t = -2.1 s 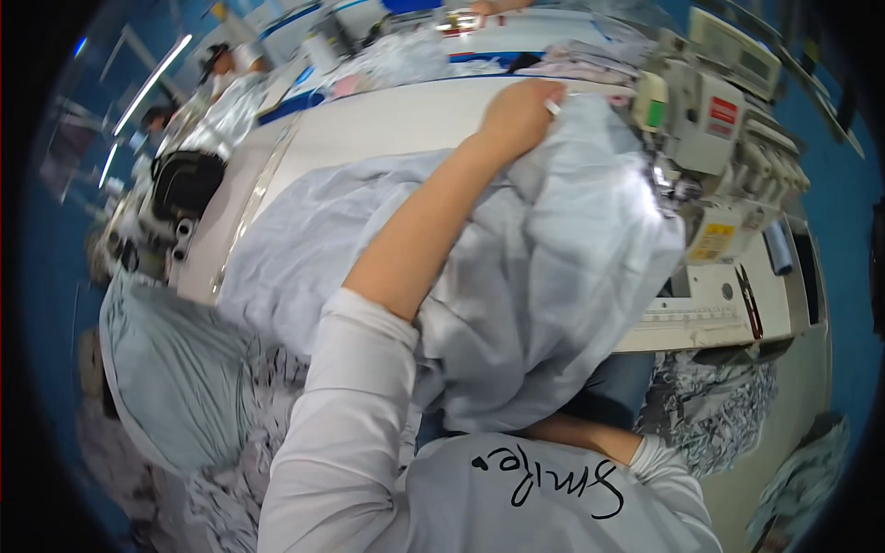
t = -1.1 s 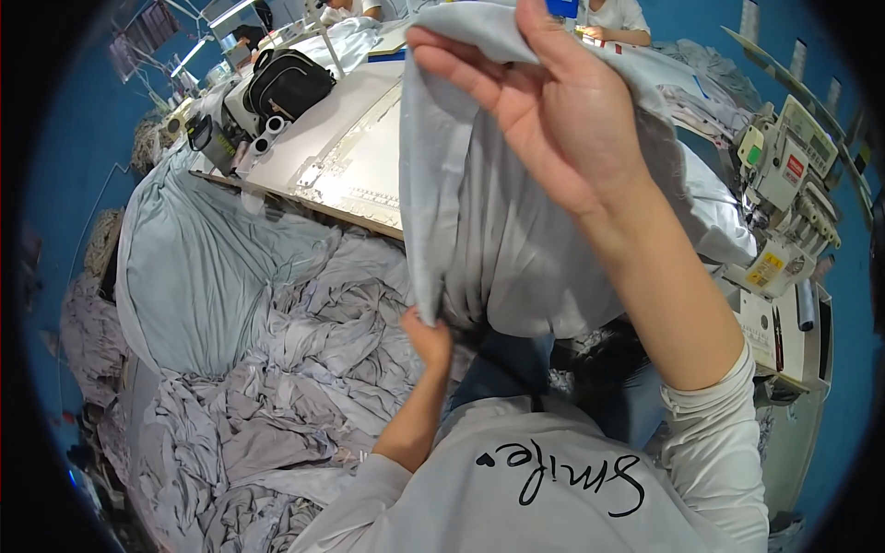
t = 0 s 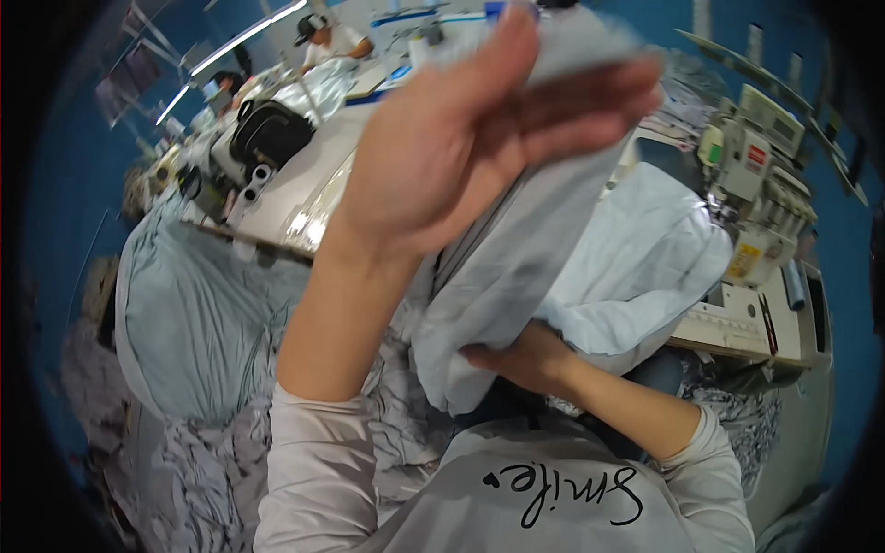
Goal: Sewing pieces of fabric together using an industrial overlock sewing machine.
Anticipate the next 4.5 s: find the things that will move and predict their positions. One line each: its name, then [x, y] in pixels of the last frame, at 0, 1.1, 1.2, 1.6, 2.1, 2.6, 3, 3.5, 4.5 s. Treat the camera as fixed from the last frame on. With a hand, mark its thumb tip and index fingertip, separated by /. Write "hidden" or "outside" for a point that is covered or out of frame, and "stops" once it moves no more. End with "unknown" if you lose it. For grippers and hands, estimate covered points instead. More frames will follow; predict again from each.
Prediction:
light grey fabric sheet with white ties: [560, 256] [590, 310] [555, 305] [564, 266] [594, 243] [604, 226] [601, 187] [591, 172] [631, 210]
left hand: [495, 17]/[607, 44] [405, 346]/[420, 324] [334, 307]/[343, 283] [412, 225]/[405, 217] [387, 185]/[394, 166] [374, 62]/[377, 55] outside outside [496, 52]/[495, 44]
right hand: [467, 369]/[485, 340] [616, 363]/[627, 346] [602, 369]/[609, 352] [607, 393]/[614, 382] [705, 271]/[698, 283] stops

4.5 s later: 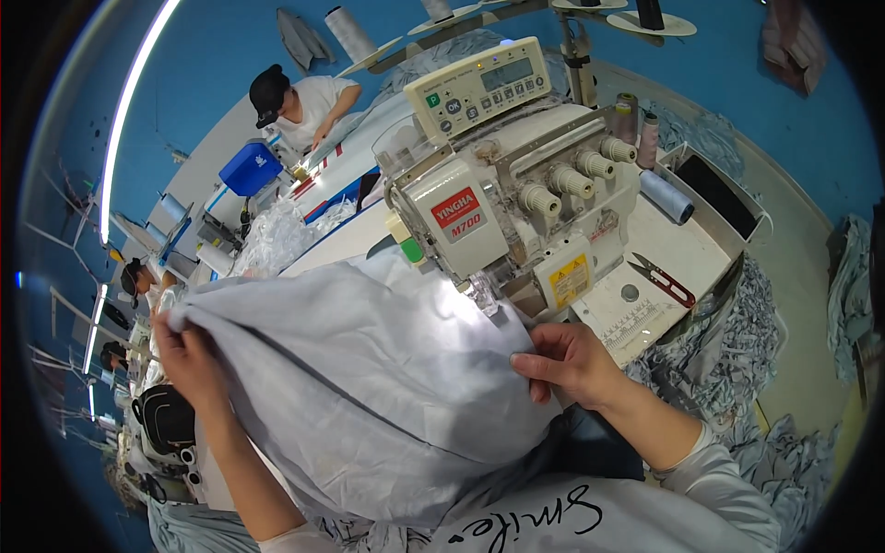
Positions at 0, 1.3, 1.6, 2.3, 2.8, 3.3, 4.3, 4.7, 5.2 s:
light grey fabric sheet with white ties: [380, 387] [349, 347] [333, 336] [386, 374] [355, 379] [392, 368] [354, 329] [335, 325] [350, 360]
left hand: [195, 328]/[192, 316] [140, 199]/[157, 187] [142, 155]/[146, 147] [233, 410]/[234, 402] [126, 265]/[125, 262] [306, 391]/[305, 391] [144, 172]/[143, 173] [111, 142]/[110, 146] [104, 222]/[100, 231]

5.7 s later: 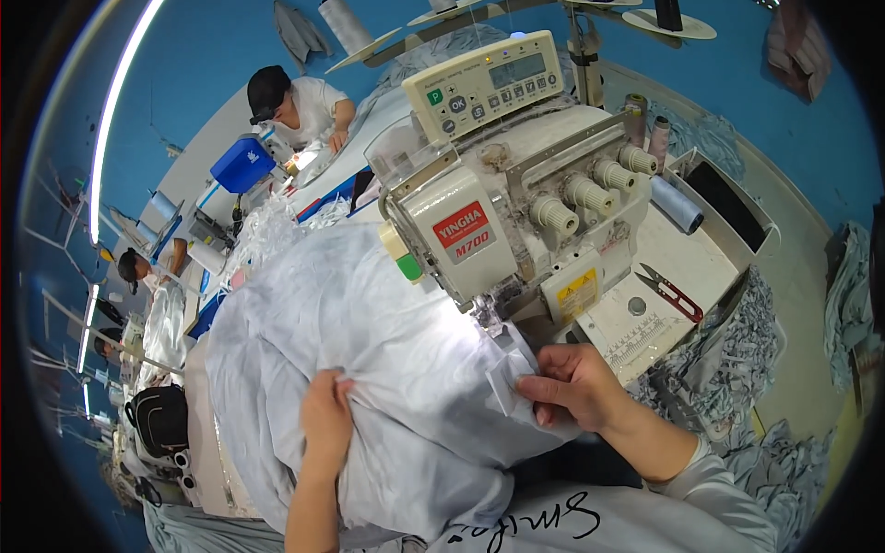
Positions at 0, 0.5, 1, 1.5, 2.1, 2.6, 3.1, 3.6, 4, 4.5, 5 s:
light grey fabric sheet with white ties: [373, 380] [369, 370] [339, 362] [342, 372] [342, 366] [322, 371] [317, 387] [314, 390] [321, 390] [350, 403] [357, 412]
red-handled thread snips: [672, 292] [672, 292] [672, 292] [672, 292] [672, 292] [672, 292] [666, 280] [543, 371] [456, 329] [662, 301] [636, 364]
left hand: [343, 382]/[335, 376] [258, 272]/[251, 272] [507, 428]/[538, 368] [476, 401]/[490, 387] [483, 402]/[498, 385] [445, 354]/[468, 329] [392, 334]/[400, 313] [386, 352]/[376, 339] [387, 354]/[376, 342] [274, 437]/[259, 425] [296, 466]/[264, 456]
right hand: [522, 382]/[527, 391] [519, 381]/[533, 387] [534, 369]/[536, 380] [534, 374]/[542, 384] [536, 381]/[512, 371] [545, 364]/[536, 351] [680, 294]/[684, 271] [575, 363]/[563, 330] [491, 341]/[486, 309] [661, 299]/[668, 274] [476, 511]/[440, 488]

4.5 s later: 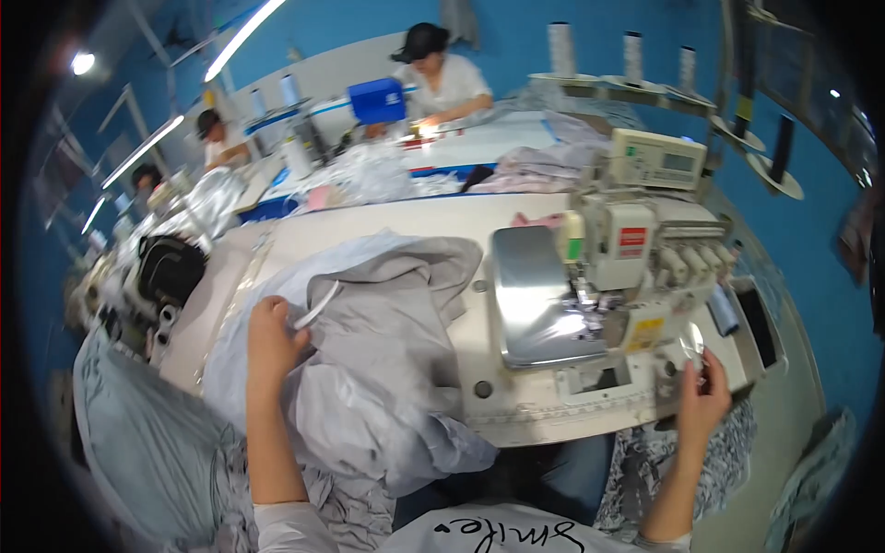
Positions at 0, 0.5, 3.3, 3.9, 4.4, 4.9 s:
light grey fabric sheet with white ties: [359, 353] [360, 364] hidden outside stops
red-handled thread snips: [698, 359] [679, 384] hidden hidden hidden hidden
left hand: [304, 339]/[296, 321] [300, 377]/[272, 352] outside [391, 546]/[388, 547] [319, 496]/[311, 493] [296, 483]/[290, 479]
right hand: [691, 367]/[702, 351] [475, 485]/[472, 446] [332, 460]/[344, 452] [283, 421]/[243, 395] [268, 415]/[227, 389] [270, 413]/[235, 387]

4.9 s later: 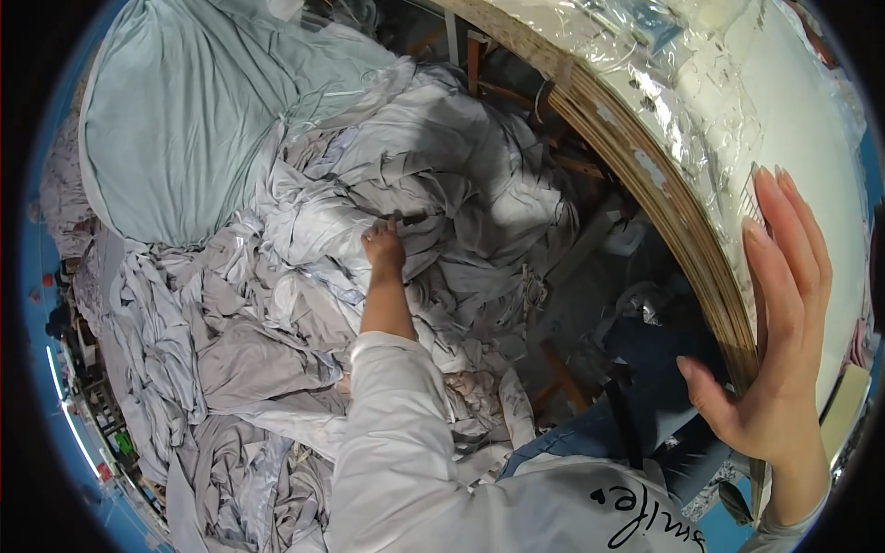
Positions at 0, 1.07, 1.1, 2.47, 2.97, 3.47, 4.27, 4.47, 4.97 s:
two-tone grey fabric sheet: [366, 221] [382, 232] [368, 234] [314, 489] [451, 342] [550, 458] [536, 479] [525, 474] [528, 446]
left hand: [387, 235]/[380, 224] [432, 276]/[429, 276] [433, 277]/[429, 277] unknown
right hand: [729, 350]/[741, 220] [745, 316]/[748, 214] [746, 319]/[750, 216] [683, 487]/[693, 454] unknown

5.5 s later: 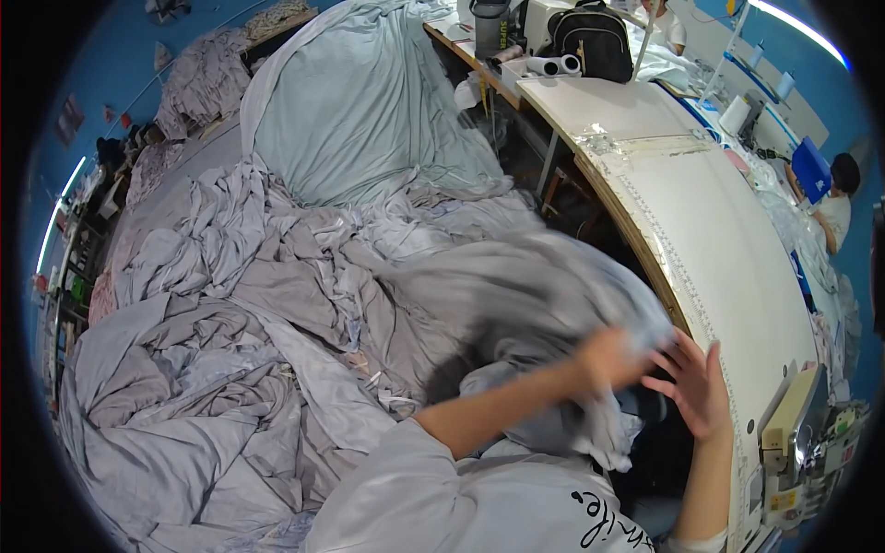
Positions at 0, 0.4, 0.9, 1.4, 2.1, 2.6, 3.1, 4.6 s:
two-tone grey fabric sheet: [532, 325] [533, 345] [549, 370] [537, 399] [566, 415] [628, 438] [665, 533] [665, 459]
left hand: [639, 372]/[636, 360] [583, 403]/[604, 358] [611, 395]/[632, 381] [588, 484]/[638, 463] [507, 317]/[499, 320] [660, 465]/[662, 459] [654, 483]/[665, 483] [702, 458]/[724, 445]
right hand: [707, 343]/[672, 335] [647, 447]/[664, 406] [648, 427]/[645, 404] [673, 433]/[663, 425] [752, 408]/[744, 397] [835, 369]/[832, 348] unknown

